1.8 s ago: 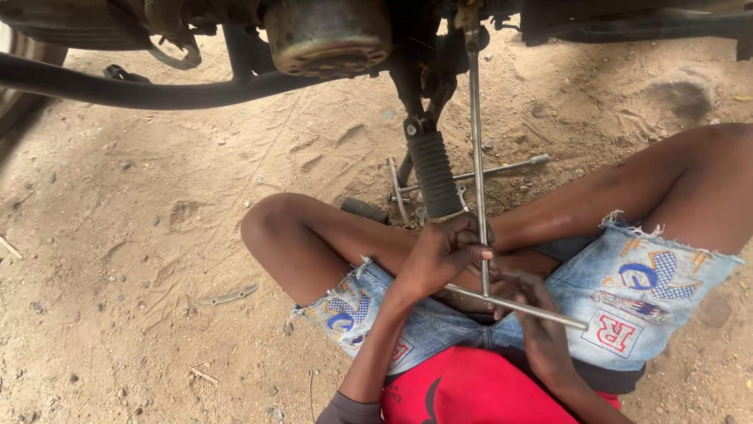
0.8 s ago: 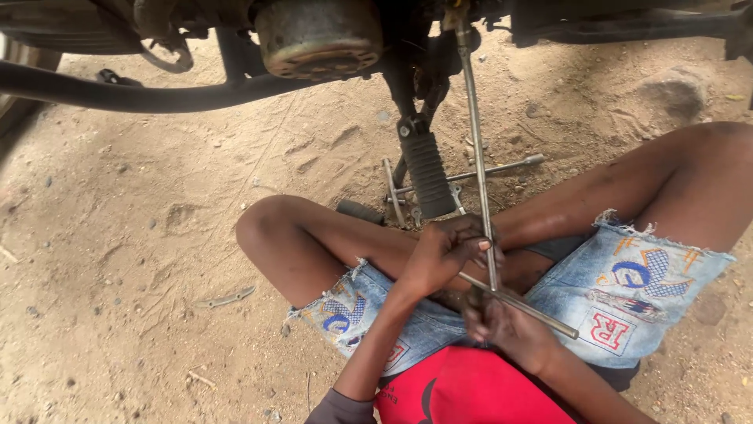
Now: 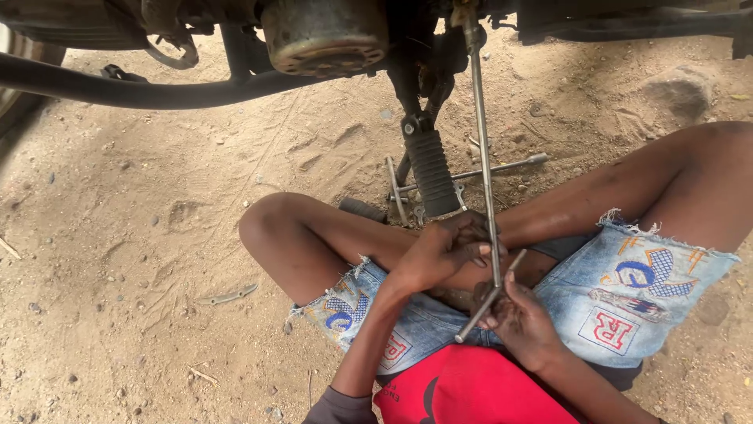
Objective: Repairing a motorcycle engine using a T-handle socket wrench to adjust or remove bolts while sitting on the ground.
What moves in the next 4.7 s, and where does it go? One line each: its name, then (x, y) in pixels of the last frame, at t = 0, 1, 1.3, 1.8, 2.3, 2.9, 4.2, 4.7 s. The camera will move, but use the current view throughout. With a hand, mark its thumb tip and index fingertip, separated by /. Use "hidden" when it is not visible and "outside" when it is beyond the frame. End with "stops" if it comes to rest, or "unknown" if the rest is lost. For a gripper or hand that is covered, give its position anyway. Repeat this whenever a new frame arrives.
long steel T-handle socket wrench: (486, 172) (488, 173) (493, 171) (493, 167) (498, 171) (500, 170) (513, 170) (536, 168)
left hand: (489, 248)/(493, 233) (499, 246)/(488, 241) (501, 252)/(495, 238) (496, 247)/(495, 235) (502, 250)/(511, 238) (494, 293)/(505, 254) (419, 259)/(458, 221) (492, 282)/(525, 254)
right hand: (514, 275)/(492, 295) (538, 288)/(488, 293) (523, 264)/(509, 295) (534, 292)/(512, 282) (504, 291)/(513, 249) (534, 249)/(502, 255) (551, 252)/(527, 264) (611, 254)/(562, 262)

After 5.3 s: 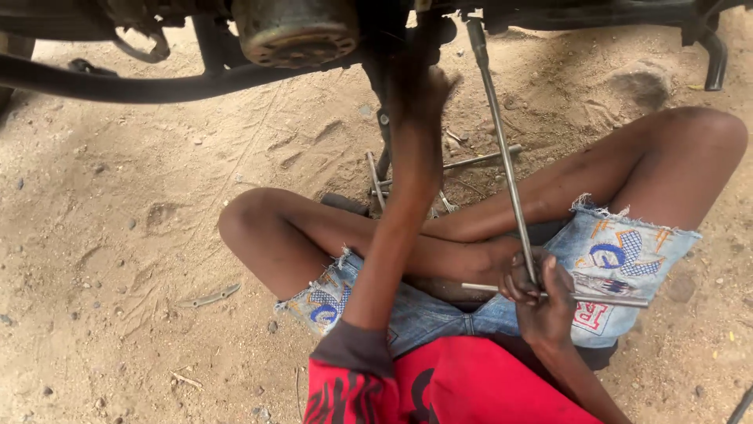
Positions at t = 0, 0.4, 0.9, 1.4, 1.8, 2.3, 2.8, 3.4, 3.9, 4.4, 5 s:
long steel T-handle socket wrench: (507, 165) (490, 177) (487, 175) (485, 168) (483, 166) (448, 155) (446, 159) (436, 161) (433, 161) (438, 150) (448, 161)
left hand: (443, 79)/(421, 34) (420, 50)/(403, 11) (426, 67)/(398, 11) (426, 73)/(403, 13) (415, 72)/(398, 27) (423, 119)/(421, 84) (431, 123)/(421, 81) (428, 121)/(418, 76) (428, 130)/(415, 80) (503, 350)/(507, 280) (410, 258)/(411, 242)
right hand: (558, 255)/(519, 262) (540, 253)/(508, 260) (537, 251)/(505, 259) (533, 251)/(502, 257) (523, 255)/(498, 256) (489, 253)/(480, 250) (477, 251)/(477, 242) (438, 261)/(454, 240) (438, 254)/(455, 233) (463, 256)/(448, 264) (491, 264)/(450, 253)

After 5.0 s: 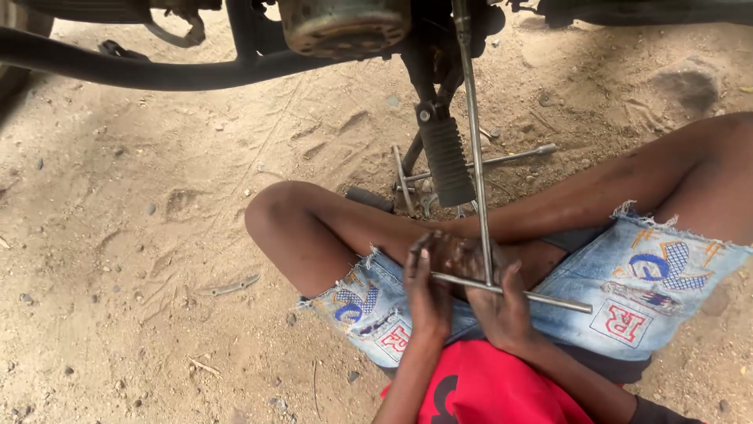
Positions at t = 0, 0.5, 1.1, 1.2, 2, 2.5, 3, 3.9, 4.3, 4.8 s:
long steel T-handle socket wrench: (476, 153) (469, 155) (463, 146) (457, 148) (450, 153) (460, 135) (460, 144) (451, 136) (460, 142) (456, 143)
left hand: (429, 250)/(430, 233) (390, 240)/(408, 255) (379, 251)/(389, 280) (375, 257)/(387, 287) (359, 258)/(377, 263) (427, 303)/(411, 266) (408, 264)/(410, 251) (379, 271)/(370, 250) (399, 277)/(405, 259) (413, 295)/(424, 274)
right hand: (516, 262)/(471, 247) (494, 308)/(508, 263) (480, 272)/(491, 260) (472, 274)/(486, 259) (456, 282)/(467, 269) (490, 265)/(488, 248) (479, 267)/(485, 253) (435, 276)/(439, 260) (471, 264)/(466, 241) (471, 274)/(462, 247)

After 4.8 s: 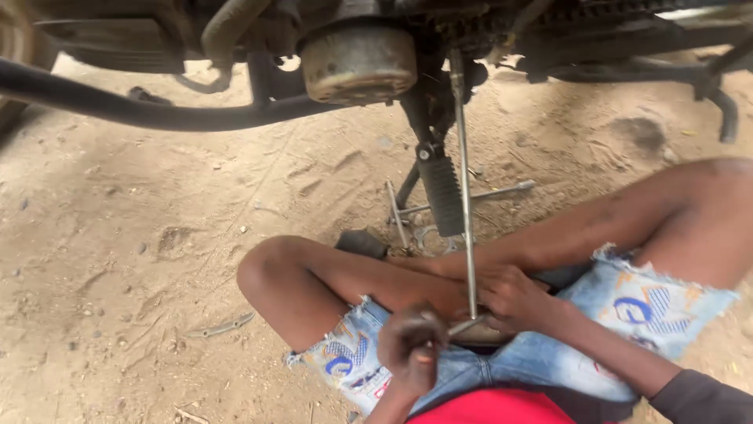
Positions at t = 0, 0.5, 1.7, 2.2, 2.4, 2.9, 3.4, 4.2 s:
long steel T-handle socket wrench: (466, 194) (481, 205) (526, 207) (514, 197) (515, 201) (524, 192) (527, 206) (538, 213)
left hand: (434, 357)/(442, 332) (432, 239)/(433, 208) (529, 191)/(528, 168) (523, 185)/(528, 164) (524, 188)/(525, 175) (551, 407)/(541, 343) (572, 417)/(597, 404) (686, 408)/(694, 381)
right hand: (483, 322)/(473, 295) (479, 307)/(500, 270) (523, 301)/(542, 274) (506, 294)/(524, 273) (501, 296)/(525, 269) (501, 317)/(519, 292) (514, 324)/(533, 311) (516, 338)/(519, 326)

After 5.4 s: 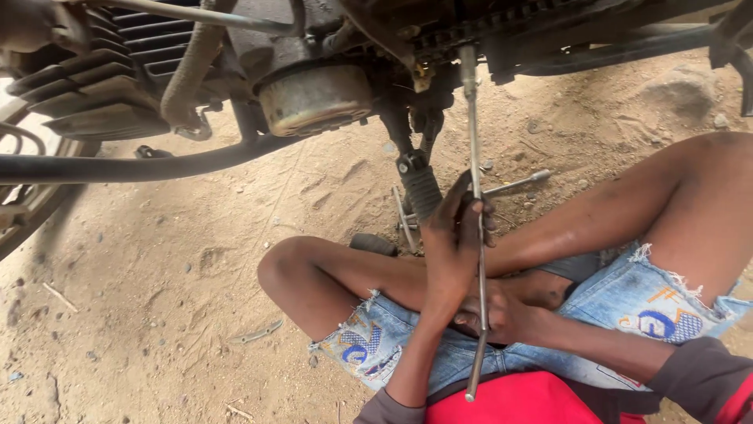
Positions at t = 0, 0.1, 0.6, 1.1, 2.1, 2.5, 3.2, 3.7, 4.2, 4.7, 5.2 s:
long steel T-handle socket wrench: (478, 200) (469, 201) (461, 200) (466, 200) (445, 202) stops
left hand: (479, 206)/(473, 173) (471, 205)/(462, 173) (462, 194)/(472, 190) (464, 193)/(473, 202) (444, 196)/(450, 181) (444, 193)/(448, 172) (437, 194)/(439, 175) (434, 194)/(422, 174) (433, 192)/(426, 169) stops
right hand: (458, 320)/(455, 306) (457, 319)/(452, 304) (449, 320)/(445, 306) (450, 316)/(449, 302) (445, 315)/(446, 301) (448, 314)/(447, 300) (447, 312)/(453, 302) (450, 320)/(455, 310) (451, 319)/(459, 309) (445, 313)/(445, 298) (443, 310)/(448, 295)

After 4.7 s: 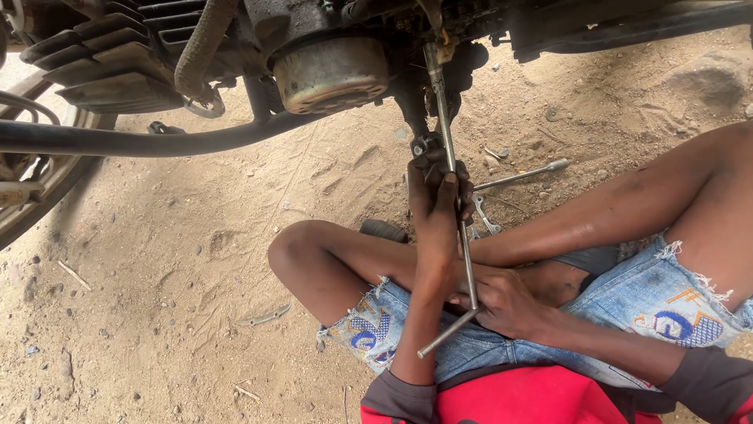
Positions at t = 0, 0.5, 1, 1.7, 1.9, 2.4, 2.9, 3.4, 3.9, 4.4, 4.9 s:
right hand: (454, 302)/(455, 287) (453, 299)/(457, 284) (454, 305)/(457, 289) (452, 308)/(462, 292) (453, 307)/(460, 291) (453, 307)/(468, 297) (452, 305)/(461, 292) stops

